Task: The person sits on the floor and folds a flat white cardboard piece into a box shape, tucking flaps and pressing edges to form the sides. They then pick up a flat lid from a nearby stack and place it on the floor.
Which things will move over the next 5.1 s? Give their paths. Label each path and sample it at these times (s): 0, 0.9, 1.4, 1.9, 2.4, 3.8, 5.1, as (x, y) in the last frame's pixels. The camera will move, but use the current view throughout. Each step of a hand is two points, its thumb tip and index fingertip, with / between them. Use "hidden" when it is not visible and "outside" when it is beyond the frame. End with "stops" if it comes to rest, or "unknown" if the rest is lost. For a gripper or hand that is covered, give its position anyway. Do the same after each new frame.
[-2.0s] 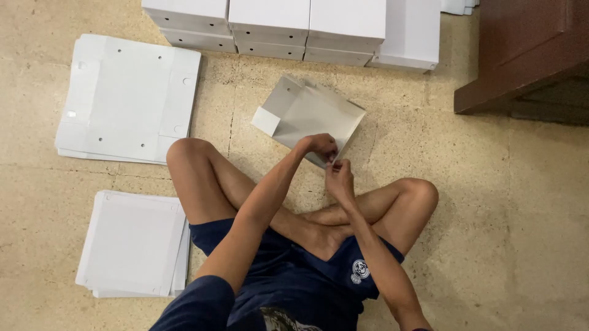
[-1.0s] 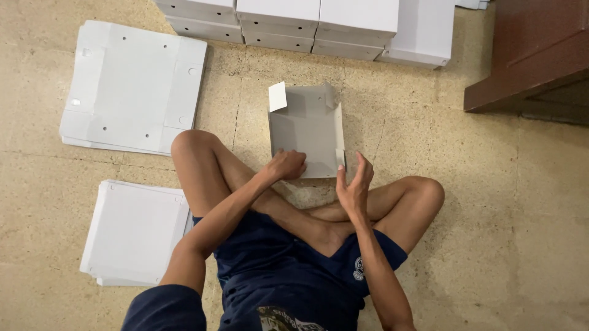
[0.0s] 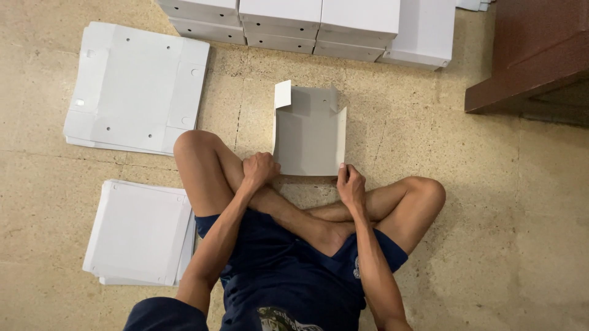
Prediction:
left hand: (272, 163)/(269, 167) (272, 161)/(269, 166) (270, 157)/(266, 165) (268, 160)/(265, 167) (265, 158)/(265, 165) (338, 179)/(341, 169) (336, 174)/(341, 166)
right hand: (343, 166)/(341, 175) (345, 164)/(342, 177) (344, 164)/(341, 177) (343, 163)/(341, 175) (343, 162)/(340, 174) (342, 159)/(340, 162) (350, 159)/(345, 168)

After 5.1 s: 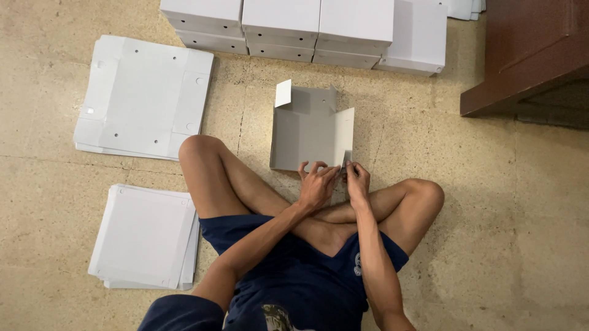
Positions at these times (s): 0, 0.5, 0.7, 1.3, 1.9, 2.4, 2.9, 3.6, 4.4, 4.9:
left hand: (334, 175)/(340, 167) (333, 171)/(338, 164) (333, 172)/(339, 164) (334, 173)/(338, 166) (335, 174)/(339, 167) (332, 176)/(338, 166) (335, 165)/(338, 161) (340, 167)/(339, 169) (290, 140)/(286, 130) (286, 158)/(273, 161)
right hand: (349, 162)/(344, 170) (344, 163)/(342, 172) (347, 161)/(343, 171) (345, 163)/(343, 174) (345, 163)/(342, 173) (343, 162)/(342, 168) (342, 163)/(341, 172) (340, 164)/(342, 172) (338, 173)/(341, 179) (336, 170)/(344, 184)

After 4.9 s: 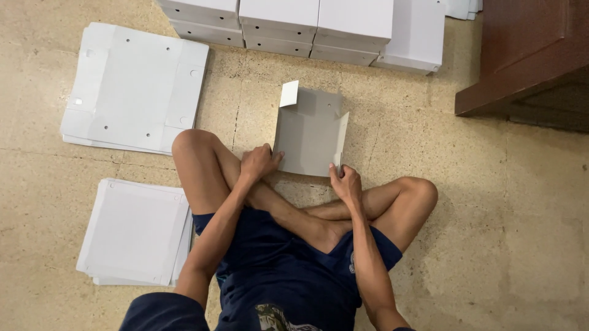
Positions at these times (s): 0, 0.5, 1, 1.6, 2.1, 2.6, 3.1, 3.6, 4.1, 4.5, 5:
left hand: (283, 155)/(269, 158) (282, 155)/(270, 157) (281, 156)/(270, 156) (277, 170)/(267, 172) (274, 169)/(267, 170) (274, 169)/(266, 169) (270, 166)/(265, 168) (272, 163)/(268, 169) (272, 169)/(266, 172) stops
right hand: (332, 167)/(340, 181) (330, 164)/(339, 166) (331, 163)/(343, 158) (338, 176)/(343, 186) (336, 180)/(342, 184) (337, 178)/(343, 182) (337, 175)/(345, 178) (333, 176)/(343, 178) stops

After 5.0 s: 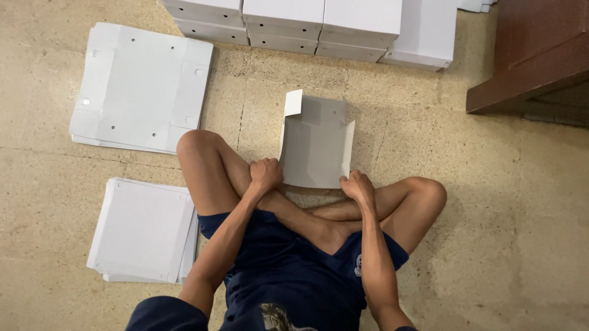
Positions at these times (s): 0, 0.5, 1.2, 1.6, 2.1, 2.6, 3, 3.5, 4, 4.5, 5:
left hand: (275, 168)/(273, 173) (275, 167)/(274, 171) (276, 169)/(274, 174) (278, 171)/(274, 177) (280, 170)/(277, 174) (289, 109)/(280, 106) (306, 89)/(296, 100) (308, 100)/(299, 98) (310, 105)/(302, 103) (310, 105)/(303, 100) (301, 92)/(293, 85)
right hand: (341, 180)/(349, 184) (342, 179)/(350, 182) (339, 183)/(348, 185) (343, 182)/(350, 189) (343, 181)/(349, 187) (350, 132)/(365, 121) (357, 94)/(349, 103) (336, 92)/(344, 101) (337, 94)/(346, 101) (342, 95)/(347, 102) (354, 90)/(352, 90)

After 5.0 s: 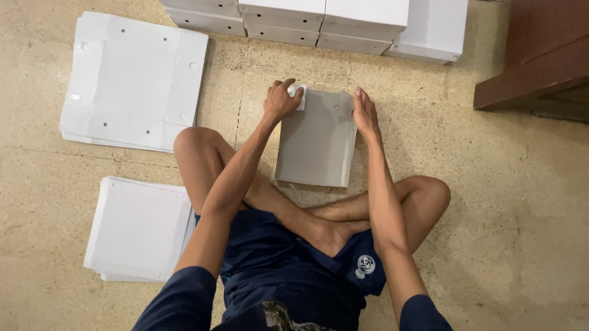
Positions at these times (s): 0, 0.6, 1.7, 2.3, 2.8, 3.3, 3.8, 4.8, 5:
white and grey folding cardboard box: (317, 139) (320, 149) (321, 162) stops
left hand: (302, 89)/(294, 81) (297, 106)/(294, 101) (291, 137)/(295, 122) stops
right hand: (359, 90)/(356, 89) (353, 105)/(351, 108) (349, 150)/(349, 129) (345, 141)/(348, 129) (343, 140)/(346, 131) (342, 141)/(346, 132) (343, 142)/(345, 132) (350, 155)/(346, 134) (349, 154)/(345, 133)

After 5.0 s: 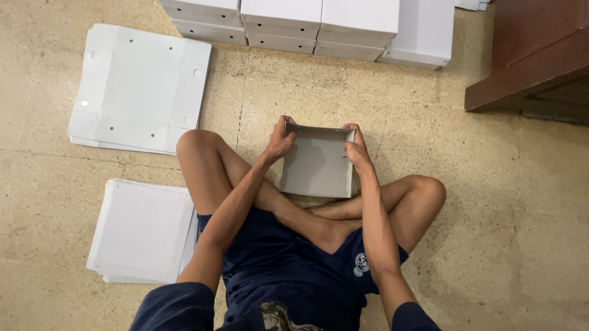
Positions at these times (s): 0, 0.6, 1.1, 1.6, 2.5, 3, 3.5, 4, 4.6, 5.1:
left hand: (292, 135)/(294, 124) (287, 134)/(295, 124) (289, 134)/(293, 124) (321, 139)/(323, 132) (356, 137)/(351, 135) (354, 138)/(352, 132) (354, 138)/(353, 133) (353, 136)/(353, 131) (356, 138)/(352, 131) (349, 134)/(350, 136)
right hand: (346, 152)/(342, 132) (346, 150)/(343, 131) (346, 147)/(343, 131) (342, 139)/(342, 129) (360, 122)/(350, 119) (358, 125)/(351, 121) (361, 135)/(356, 140) (360, 134)/(356, 141) (360, 134)/(354, 140) (352, 133)/(351, 140)

